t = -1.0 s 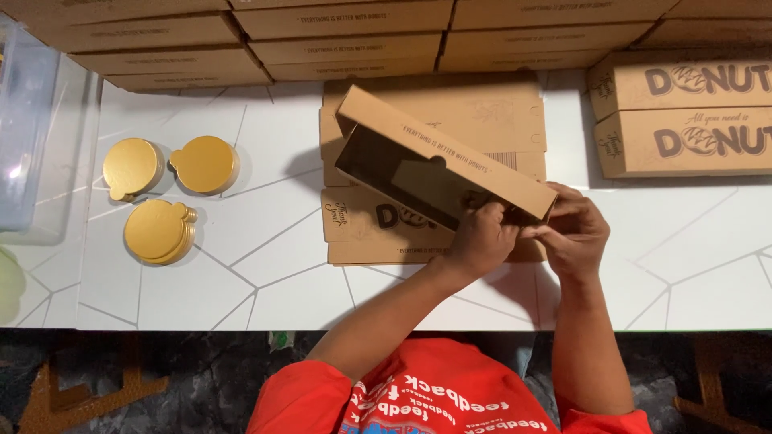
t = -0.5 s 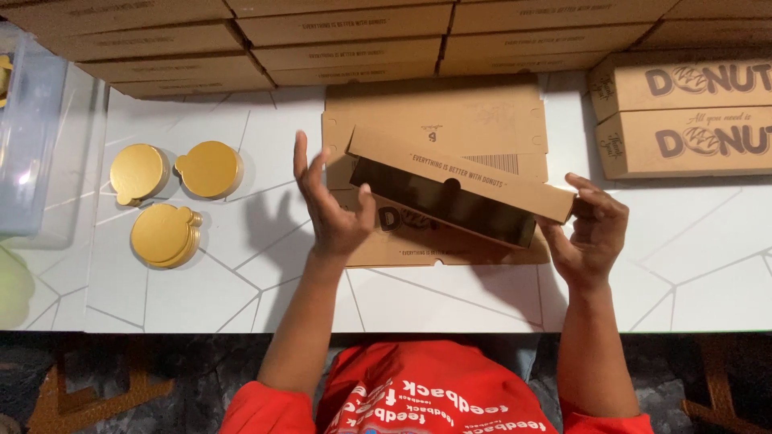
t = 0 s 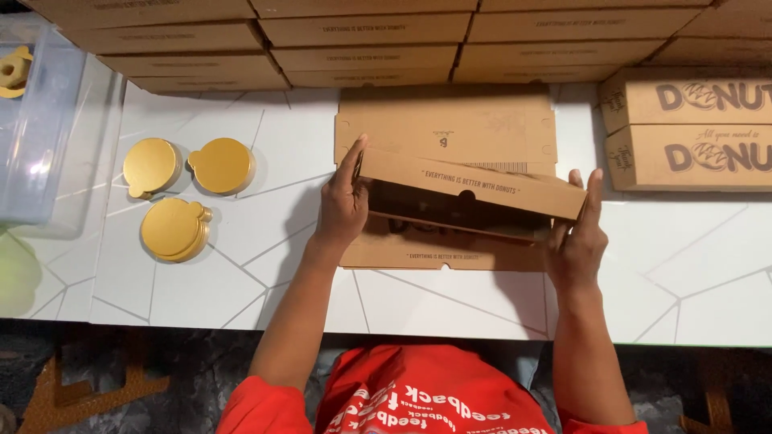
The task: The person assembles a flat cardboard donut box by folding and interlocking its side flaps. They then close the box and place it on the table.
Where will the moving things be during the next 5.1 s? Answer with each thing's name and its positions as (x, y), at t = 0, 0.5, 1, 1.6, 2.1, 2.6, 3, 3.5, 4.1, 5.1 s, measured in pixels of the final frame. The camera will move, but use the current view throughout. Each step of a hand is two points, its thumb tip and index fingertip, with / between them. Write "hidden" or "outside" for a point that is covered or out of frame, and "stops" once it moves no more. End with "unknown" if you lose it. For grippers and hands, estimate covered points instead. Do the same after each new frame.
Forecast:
brown cardboard donut box: (464, 197) (464, 200) (455, 203) (458, 204) (458, 198) (450, 206) (441, 198) (445, 197) (446, 195) (454, 197)
left hand: (362, 174)/(364, 138) (349, 201)/(375, 172) (363, 232)/(380, 195) (378, 237)/(378, 188) (401, 226)/(400, 193) (378, 248)/(401, 211) (431, 232)/(430, 174) (425, 230)/(429, 172) (418, 234)/(426, 158) (404, 231)/(406, 189)
right hand: (575, 214)/(603, 176) (576, 223)/(569, 182) (536, 249)/(545, 207) (528, 243)/(548, 190) (530, 225)/(542, 178) (539, 237)/(535, 215) (439, 233)/(440, 180) (449, 231)/(461, 174) (455, 234)/(458, 143) (524, 230)/(516, 196)

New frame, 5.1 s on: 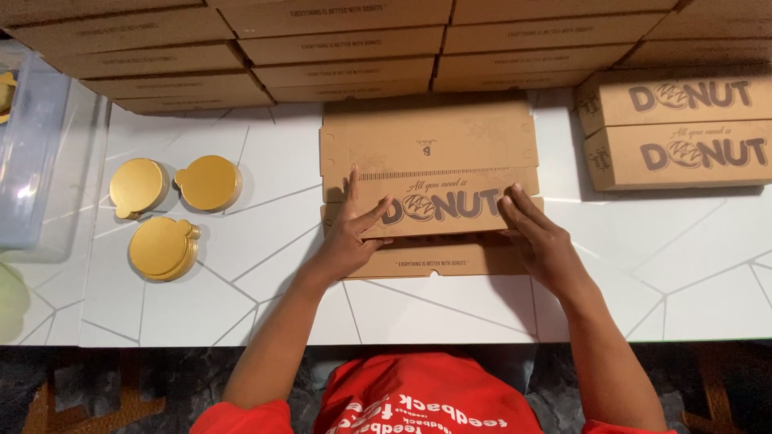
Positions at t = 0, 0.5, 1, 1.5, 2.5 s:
brown cardboard donut box: (440, 205) (438, 207) (438, 206) (438, 208) (515, 208)
left hand: (393, 240)/(393, 199) (375, 236)/(391, 202) (364, 236)/(389, 204) (366, 243)/(380, 209) (406, 291)/(399, 207)
right hand: (511, 234)/(501, 201) (507, 234)/(494, 217) (493, 229)/(483, 214) (514, 233)/(498, 215) (508, 237)/(509, 235)

